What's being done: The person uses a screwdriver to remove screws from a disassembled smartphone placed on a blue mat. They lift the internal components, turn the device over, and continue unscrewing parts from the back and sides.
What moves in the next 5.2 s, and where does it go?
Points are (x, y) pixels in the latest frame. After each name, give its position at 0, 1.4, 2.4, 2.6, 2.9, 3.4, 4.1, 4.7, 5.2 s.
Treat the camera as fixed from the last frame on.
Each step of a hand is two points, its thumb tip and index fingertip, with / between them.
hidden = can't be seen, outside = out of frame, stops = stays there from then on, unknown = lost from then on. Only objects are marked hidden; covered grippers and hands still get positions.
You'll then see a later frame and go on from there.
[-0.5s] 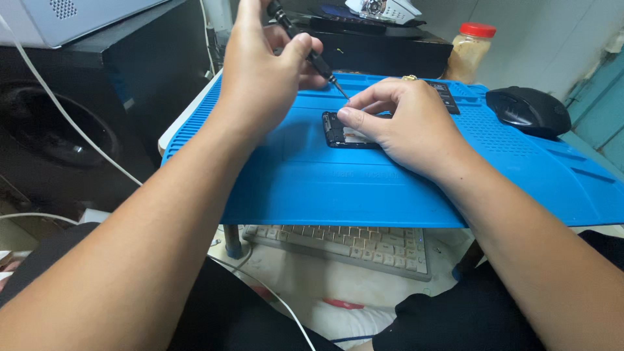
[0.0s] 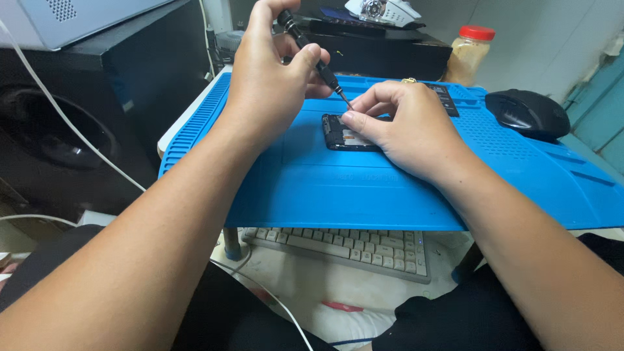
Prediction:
black precision screwdriver: (316, 60) (328, 60) (326, 69) (328, 72) (334, 65) stops
left hand: (314, 47)/(302, 4) (338, 45)/(316, 41) (334, 36)/(315, 41) (337, 41)/(317, 39) (343, 45)/(324, 42) (344, 35)/(327, 28) (337, 33)/outside (334, 34)/(339, 11) (338, 39)/(343, 11)
right hand: (342, 118)/(350, 121) (324, 146)/(336, 118) (323, 146)/(334, 120) stops

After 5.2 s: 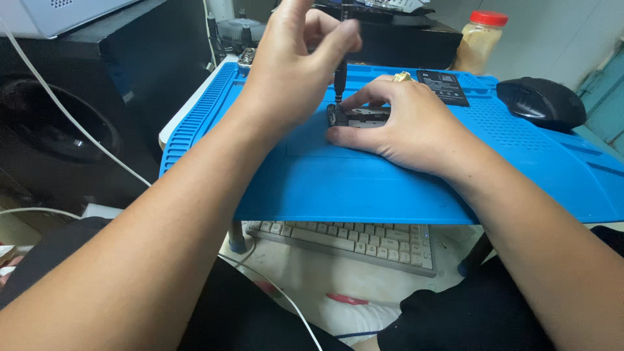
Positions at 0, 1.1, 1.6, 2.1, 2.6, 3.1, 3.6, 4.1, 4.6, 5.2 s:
black precision screwdriver: (341, 55) (344, 52) (202, 4) (198, 13) (316, 47) (318, 49) (328, 53) (345, 56) (354, 57) (356, 64)
left hand: (345, 24)/outside (357, 29)/outside outside (220, 3)/(204, 27) (312, 23)/outside (316, 27)/outside (334, 18)/(314, 36) (353, 34)/(331, 37) (369, 21)/(361, 23) (369, 24)/outside
right hand: (327, 137)/(337, 115) (327, 137)/(338, 112) (330, 136)/(342, 110) (333, 129)/(340, 106) (345, 107)/(351, 108) (348, 109)/(354, 111) (333, 128)/(344, 109) (330, 133)/(342, 112) (330, 132)/(347, 115) (331, 131)/(347, 114)

